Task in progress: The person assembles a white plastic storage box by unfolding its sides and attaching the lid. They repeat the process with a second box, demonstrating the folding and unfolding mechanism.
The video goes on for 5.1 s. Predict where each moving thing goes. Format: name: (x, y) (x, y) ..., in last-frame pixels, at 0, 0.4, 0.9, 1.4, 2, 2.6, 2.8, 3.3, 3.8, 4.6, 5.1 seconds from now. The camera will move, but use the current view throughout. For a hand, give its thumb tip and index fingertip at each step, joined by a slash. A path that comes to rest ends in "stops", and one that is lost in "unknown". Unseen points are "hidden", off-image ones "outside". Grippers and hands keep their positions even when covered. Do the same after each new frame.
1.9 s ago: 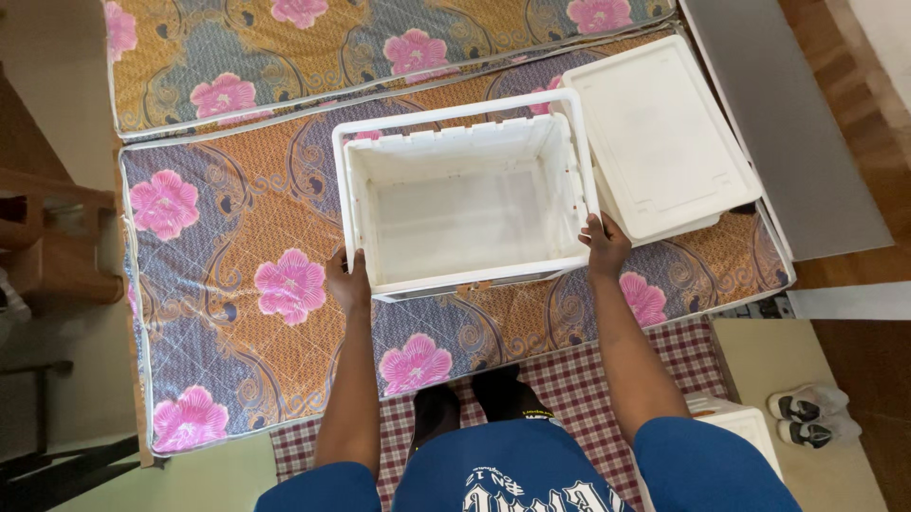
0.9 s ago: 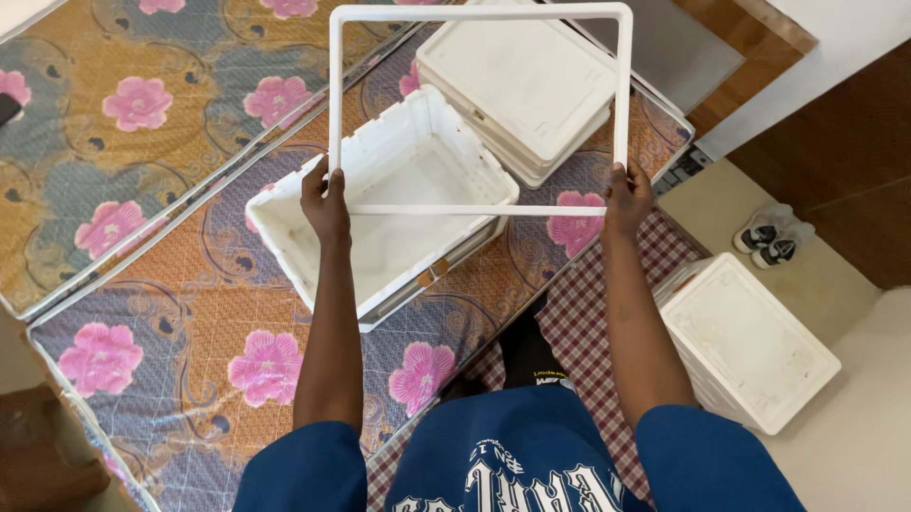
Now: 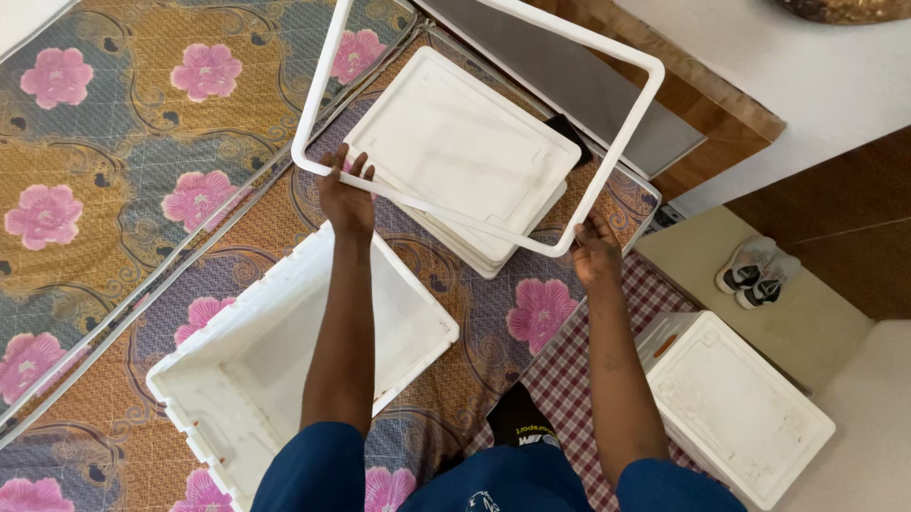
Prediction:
white rectangular plastic rim frame: (477, 114) (467, 109) (457, 135) (456, 143) (453, 145) (469, 150) stops
white foldable storage box with orange handles: (302, 363) (302, 363) (302, 363) (302, 363) (302, 363) (302, 363) (302, 363) (302, 363) (302, 363) (324, 355) (331, 352)
left hand: (336, 168)/(330, 153) (400, 162)/(387, 156) (422, 183)/(417, 189) (426, 193)/(422, 197) (424, 199)/(419, 202) (406, 197)/(406, 191) (364, 232)/(376, 220) (215, 416)/(236, 387) (182, 493)/(193, 467) (199, 448)/(184, 441) (244, 487)/(222, 478)
right hand: (580, 228)/(586, 211) (541, 222)/(549, 210) (527, 229)/(533, 218) (523, 227)/(528, 218) (517, 235)/(523, 230) (520, 231)/(519, 229) (505, 243)/(502, 238) (462, 336)/(459, 329) (419, 376)/(418, 366) (392, 287)/(388, 267) (422, 313)/(415, 295)

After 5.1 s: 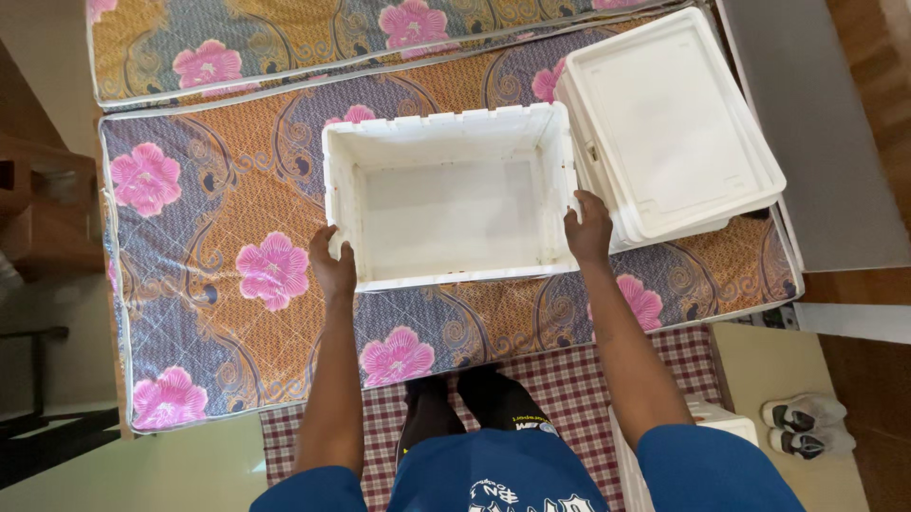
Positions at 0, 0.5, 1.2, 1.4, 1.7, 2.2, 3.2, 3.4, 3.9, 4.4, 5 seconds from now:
left hand: (344, 246)/(335, 227) (338, 262)/(341, 244) (335, 264)/(337, 242) (335, 263)/(337, 243) (334, 260)/(336, 238) (330, 260)/(333, 238) (340, 266)/(333, 237) (341, 266)/(332, 238) (345, 264)/(332, 237) stops
right hand: (571, 211)/(577, 192) (563, 234)/(571, 206) (554, 243)/(579, 199) (555, 242)/(579, 201) (558, 244)/(582, 201) (558, 246)/(584, 201) (555, 245)/(583, 201) (555, 245)/(581, 201) (542, 216)/(564, 180) (520, 179)/(535, 147) (468, 209)/(476, 175)

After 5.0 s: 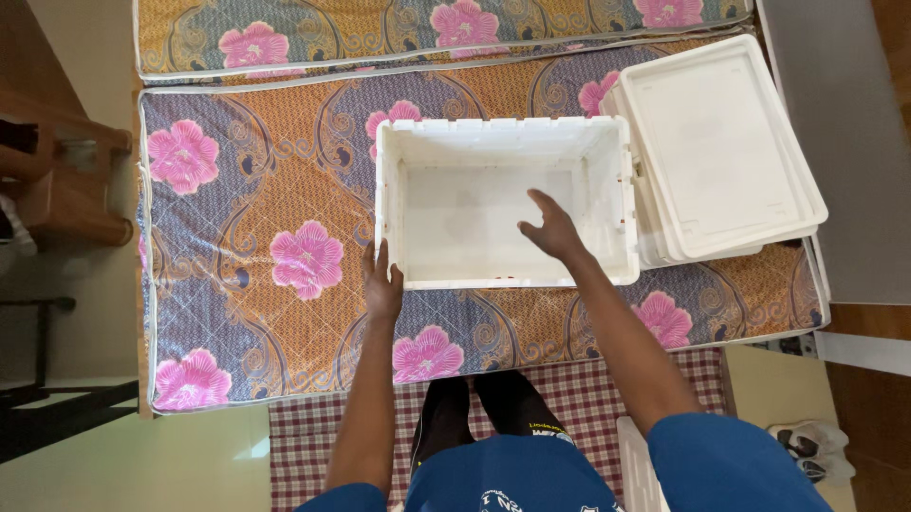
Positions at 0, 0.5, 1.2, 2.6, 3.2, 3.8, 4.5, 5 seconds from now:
white foldable storage box with orange handles: (501, 203) (501, 205) (504, 210) (502, 213) (508, 216) (508, 224) stops
left hand: (394, 264)/(383, 239) (378, 271)/(381, 238) (376, 271)/(383, 241) (378, 280)/(384, 250) (381, 270)/(386, 243) (383, 285)/(388, 259) (390, 292)/(390, 271) (388, 291)/(389, 272)
right hand: (522, 226)/(532, 192) (560, 271)/(562, 257) (610, 289)/(604, 275) (566, 293)/(574, 251) (552, 292)/(562, 253) (549, 273)/(556, 237) (535, 255)/(541, 217) (530, 244)/(533, 208)

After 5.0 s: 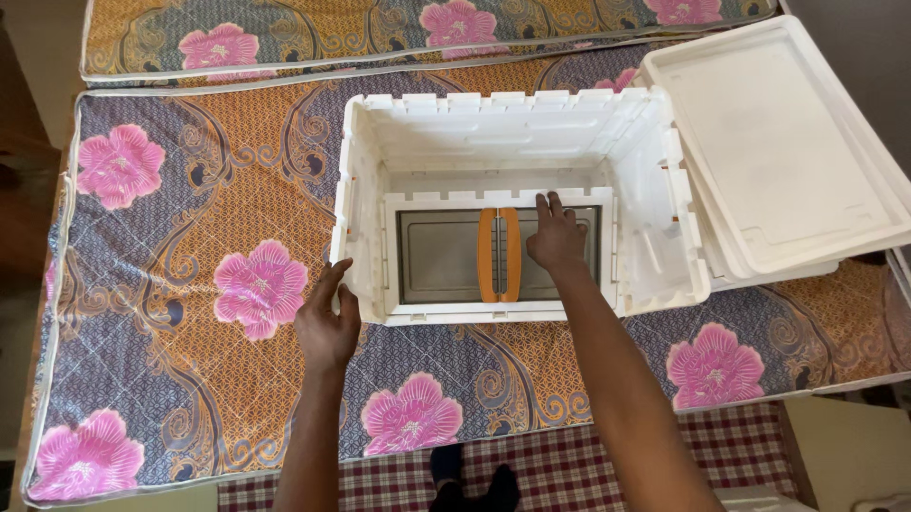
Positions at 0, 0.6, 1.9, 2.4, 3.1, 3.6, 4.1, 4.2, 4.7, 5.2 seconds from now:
white foldable storage box with orange handles: (512, 209) (511, 206) (511, 204) (522, 213) (520, 211) (512, 214) (512, 215) (511, 214) (509, 226) (507, 241)
left hand: (343, 286)/(345, 259) (343, 283)/(347, 258) (372, 277)/(367, 249) (392, 226)/(386, 194) (354, 214)/(364, 183) (348, 218)/(354, 188) (348, 214)/(354, 184) (349, 216)/(354, 184) (353, 252)/(351, 229) (347, 259)/(348, 231)
right hand: (540, 240)/(543, 195) (524, 243)/(538, 199) (544, 223)/(562, 181) (615, 203)/(635, 154) (615, 160)/(636, 98) (614, 162)/(627, 108) (616, 175)/(624, 128) (617, 181)/(624, 135) (591, 227)/(621, 175) (583, 249)/(598, 234)

